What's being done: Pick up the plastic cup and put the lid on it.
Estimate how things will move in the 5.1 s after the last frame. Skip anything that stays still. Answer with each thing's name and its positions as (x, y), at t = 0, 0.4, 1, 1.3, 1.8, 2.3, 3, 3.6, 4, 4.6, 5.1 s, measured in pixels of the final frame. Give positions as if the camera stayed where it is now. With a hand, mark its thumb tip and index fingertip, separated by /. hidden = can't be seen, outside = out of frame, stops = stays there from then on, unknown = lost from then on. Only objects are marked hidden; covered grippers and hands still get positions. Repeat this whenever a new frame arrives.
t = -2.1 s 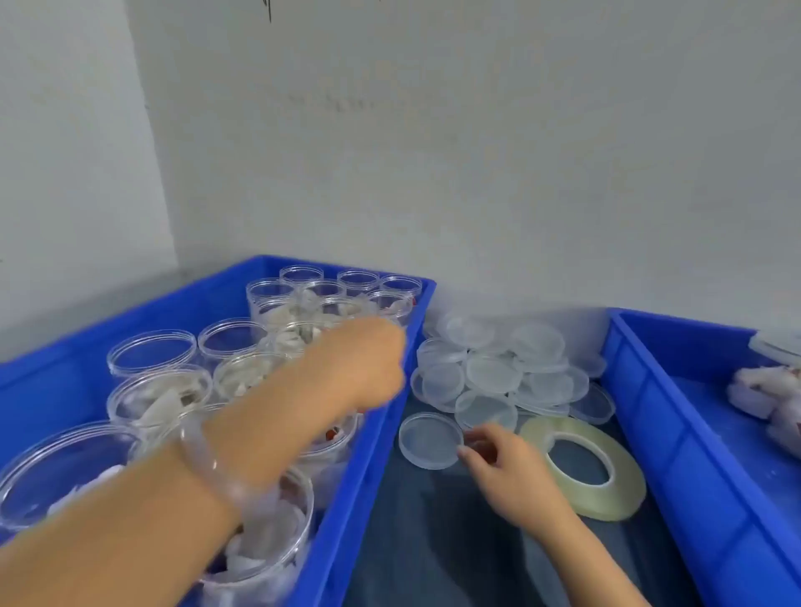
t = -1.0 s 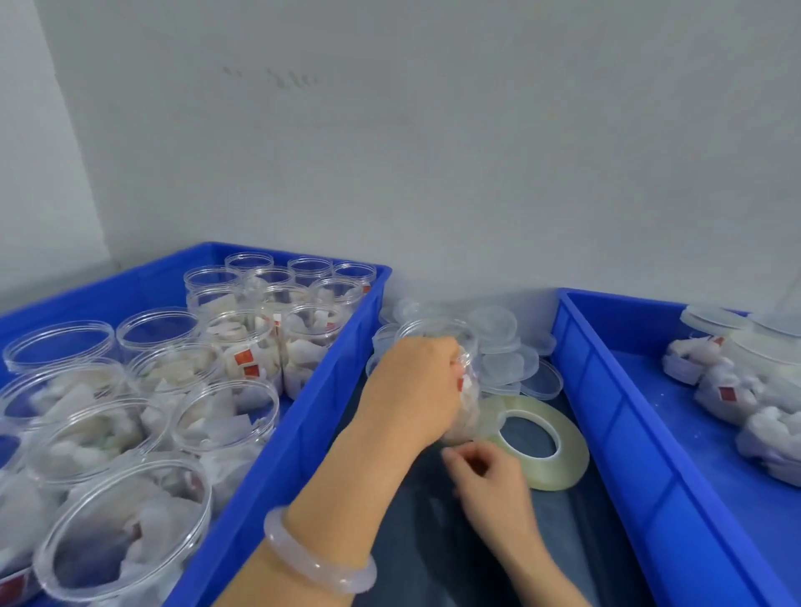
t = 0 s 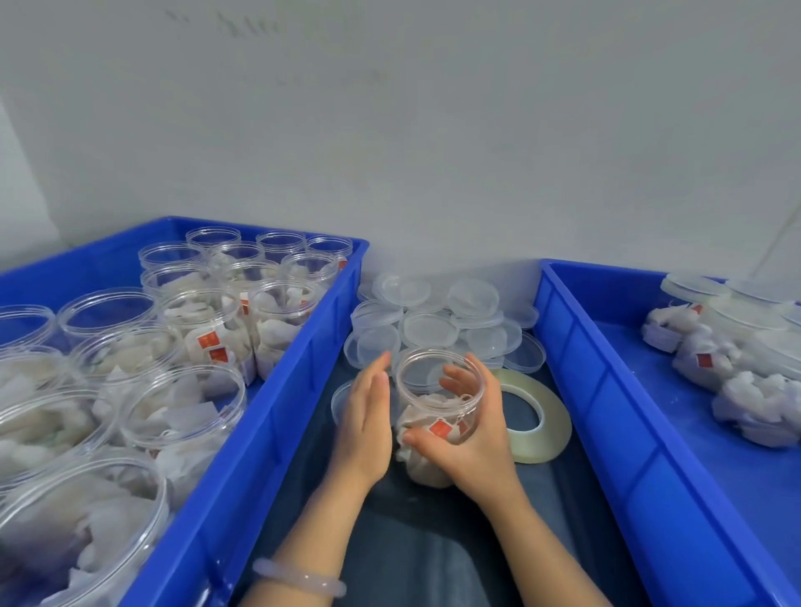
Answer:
clear plastic cup of tea bags: (436, 419) (436, 422) (436, 422) (440, 422) (436, 426) (422, 412) (426, 430) (427, 432) (422, 425) (423, 434) (416, 441)
translucent round plastic lid: (350, 403) (372, 375) (427, 347) (440, 365) (435, 364) (415, 361) (409, 370) (424, 375) (417, 368) (412, 372) (415, 387)
left hand: (394, 369)/(396, 353) (367, 381)/(371, 387) (400, 311)/(413, 336) (388, 363)/(433, 362) (377, 365)/(421, 393) (370, 349)/(418, 361) (388, 365)/(431, 384) (394, 362)/(433, 381) (383, 356)/(425, 385) (379, 364)/(426, 375) (378, 365)/(414, 372)
right hand: (404, 441)/(457, 353) (491, 405)/(482, 389) (400, 384)/(408, 320) (407, 411)/(412, 351) (399, 409)/(400, 355) (410, 413)/(393, 356) (386, 395)/(393, 342) (406, 422)/(395, 356) (387, 400)/(403, 338) (400, 422)/(379, 351) (374, 431)/(384, 351)

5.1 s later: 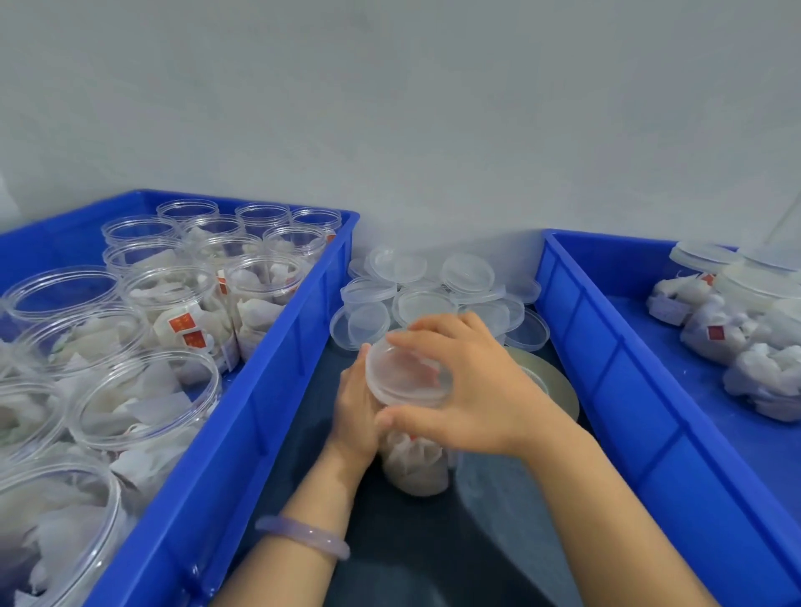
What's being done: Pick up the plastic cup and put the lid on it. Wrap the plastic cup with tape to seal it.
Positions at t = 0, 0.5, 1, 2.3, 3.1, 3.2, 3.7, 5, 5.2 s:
clear plastic cup of tea bags: (416, 426) (416, 423) (422, 420) (425, 414) (431, 412) (430, 412) (431, 406) (373, 354) (373, 354)
translucent round plastic lid: (414, 370) (417, 368) (420, 365) (424, 363) (432, 364) (431, 362) (434, 343) (372, 314) (372, 314)
yellowish roll of clear tape: (527, 393) (527, 393) (527, 393) (527, 393) (527, 393) (527, 393) hidden (484, 411) (472, 393)
left hand: (373, 346)/(412, 351) (376, 348)/(426, 358) (374, 342)/(421, 349) (377, 349)/(424, 384) (369, 344)/(424, 356) (374, 337)/(432, 353) (460, 416)/(432, 350) (507, 405)/(471, 316) (551, 450)/(489, 324)
right hand: (369, 418)/(378, 330) (383, 408)/(376, 312) (401, 411)/(377, 316) (369, 397)/(405, 322) (415, 415)/(445, 350) (405, 416)/(415, 336) (398, 357)/(426, 303) (520, 426)/(465, 405) (532, 416)/(475, 351)

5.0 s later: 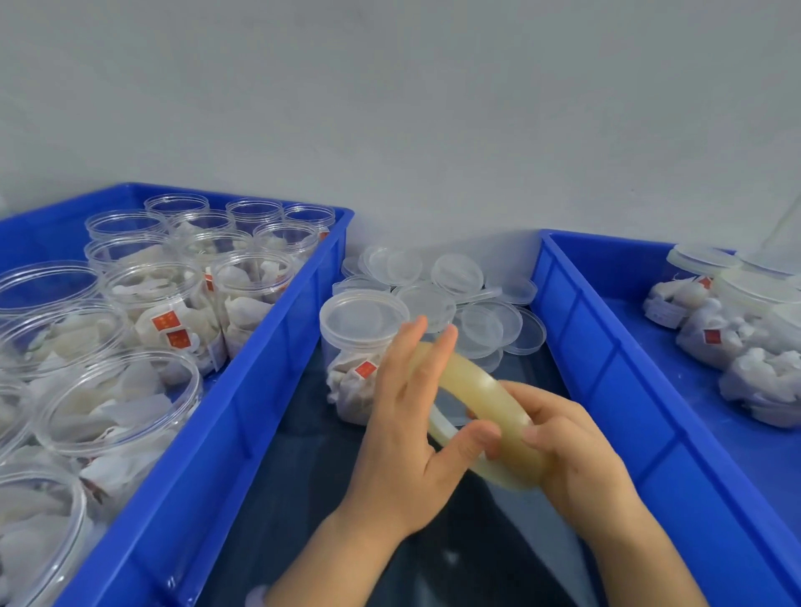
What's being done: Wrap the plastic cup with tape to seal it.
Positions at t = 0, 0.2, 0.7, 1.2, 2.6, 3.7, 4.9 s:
clear plastic cup of tea bags: (363, 359) (363, 359) (363, 359) (363, 359) (357, 356) (368, 410) (384, 426)
translucent round plastic lid: (364, 315) (364, 315) (364, 315) (364, 315) (356, 315) (366, 345) (374, 345)
yellowish roll of clear tape: (477, 417) (467, 399) (478, 407) (486, 411) (503, 347) (492, 361) (487, 350)
left hand: (500, 414)/(465, 320) (546, 462)/(483, 328) (469, 398)/(468, 346) (450, 395)/(450, 387) (399, 347)/(367, 303) (416, 376)/(357, 327) (387, 376)/(369, 332)
right hand: (514, 434)/(457, 412) (527, 425)/(468, 356) (480, 421)/(471, 351) (463, 431)/(476, 357) (431, 354)/(424, 363) (402, 360)/(421, 379) (444, 362)/(427, 321)

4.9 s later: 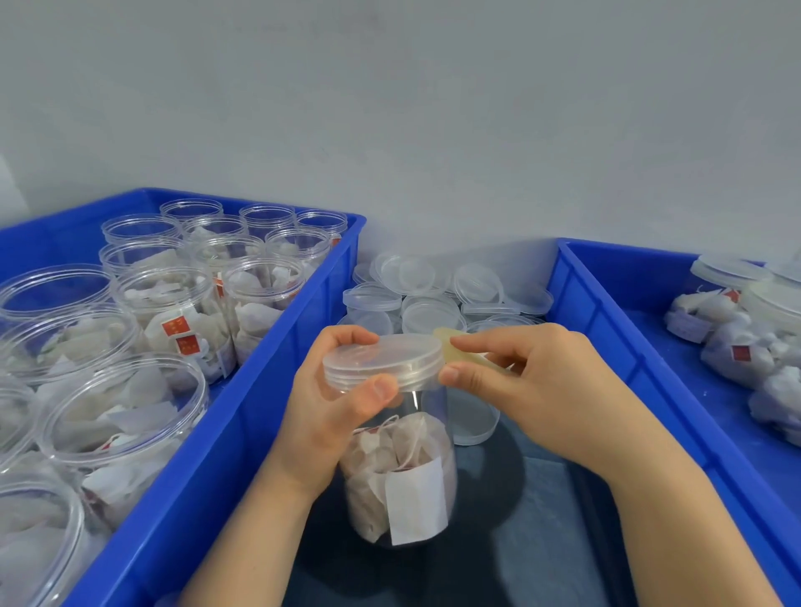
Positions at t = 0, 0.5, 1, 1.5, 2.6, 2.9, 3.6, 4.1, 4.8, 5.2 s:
clear plastic cup of tea bags: (393, 444) (400, 438) (390, 440) (385, 436) (403, 460) (406, 467) (402, 423) (400, 446) (392, 427) (391, 452)
translucent round plastic lid: (384, 358) (387, 356) (375, 358) (374, 363) (399, 370) (402, 376) (392, 354) (397, 361) (383, 362) (385, 369)
yellowish roll of clear tape: (503, 365) (496, 367) (491, 366) (504, 488) (523, 381) (523, 385) (502, 378) (515, 364) (491, 372) (502, 378)
left hand: (397, 390)/(379, 342) (409, 387)/(381, 331) (402, 390)/(375, 336) (407, 388)/(369, 338) (417, 398)/(397, 338) (419, 417)/(398, 341) (462, 398)/(371, 312) (417, 411)/(389, 327) (443, 406)/(357, 295) (421, 415)/(367, 293)
right hand: (458, 378)/(440, 332) (450, 374)/(438, 297) (455, 390)/(438, 294) (429, 440)/(427, 362) (465, 380)/(459, 363) (463, 388)/(458, 363) (442, 388)/(433, 340) (481, 388)/(463, 331) (415, 385)/(433, 334) (464, 399)/(449, 359)

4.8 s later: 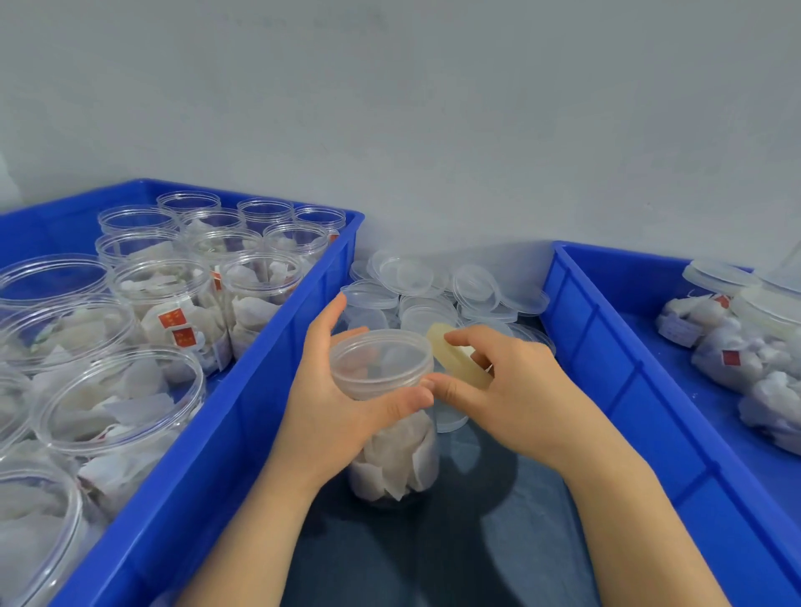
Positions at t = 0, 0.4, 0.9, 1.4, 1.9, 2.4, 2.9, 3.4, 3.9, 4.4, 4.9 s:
clear plastic cup of tea bags: (389, 423) (388, 447) (388, 452) (390, 430) (384, 427) (405, 446) (405, 443) (401, 452) (395, 451) (392, 452) (388, 448)
translucent round plastic lid: (382, 358) (383, 366) (381, 370) (394, 377) (378, 361) (400, 374) (394, 376) (404, 400) (408, 394) stops
yellowish roll of clear tape: (488, 370) (499, 376) (488, 382) (496, 384) (491, 377) (506, 385) (508, 381) (506, 390) (508, 382) (506, 406) (496, 428)
left hand: (440, 403)/(356, 291) (419, 411)/(366, 289) (419, 408)/(381, 310) (452, 435)/(403, 338) (429, 411)/(380, 319) (430, 434)/(396, 320) (430, 431)/(398, 333) (438, 477)/(422, 349) (487, 445)/(464, 322) (472, 437)/(463, 362) (468, 429)/(468, 367)
right hand: (413, 381)/(431, 331) (462, 396)/(446, 356) (442, 391)/(435, 354) (434, 413)/(443, 348) (441, 395)/(433, 345) (466, 412)/(448, 355) (458, 412)/(448, 358) (452, 438)/(445, 363) (448, 438)/(446, 349) (436, 431)/(434, 346) (431, 441)/(424, 356)

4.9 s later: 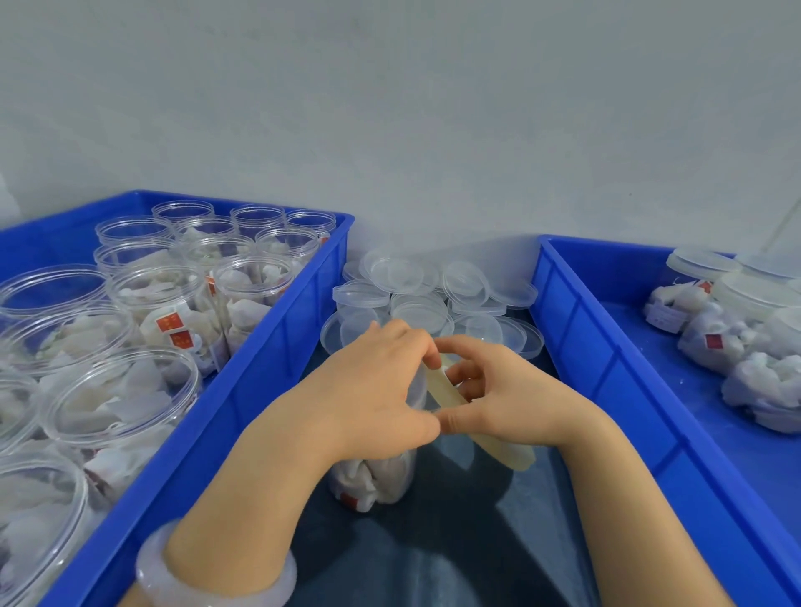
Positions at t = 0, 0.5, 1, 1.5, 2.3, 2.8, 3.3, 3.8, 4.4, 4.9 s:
clear plastic cup of tea bags: (376, 436) (372, 438) (371, 438) (370, 439) (366, 435) (368, 435) (380, 436) (387, 426) stops
yellowish roll of clear tape: (478, 413) (477, 402) (472, 406) (473, 401) (470, 405) (499, 412) (494, 415) (501, 408) (505, 397) (489, 398)
left hand: (450, 415)/(451, 357) (448, 420)/(441, 378) (429, 423)/(446, 372) (420, 427)/(455, 359) (428, 418)/(440, 365) (433, 404)/(435, 356) (437, 413)/(444, 345) (433, 413)/(454, 349) (447, 424)/(453, 343) (451, 410)/(453, 347)
right hand: (416, 428)/(410, 349) (431, 425)/(454, 404) (427, 417)/(432, 407) (417, 417)/(429, 403) (421, 418)/(412, 346) (426, 411)/(407, 379) (424, 409)/(418, 389) (429, 409)/(421, 407) (435, 416)/(434, 418) (430, 404)/(428, 408)

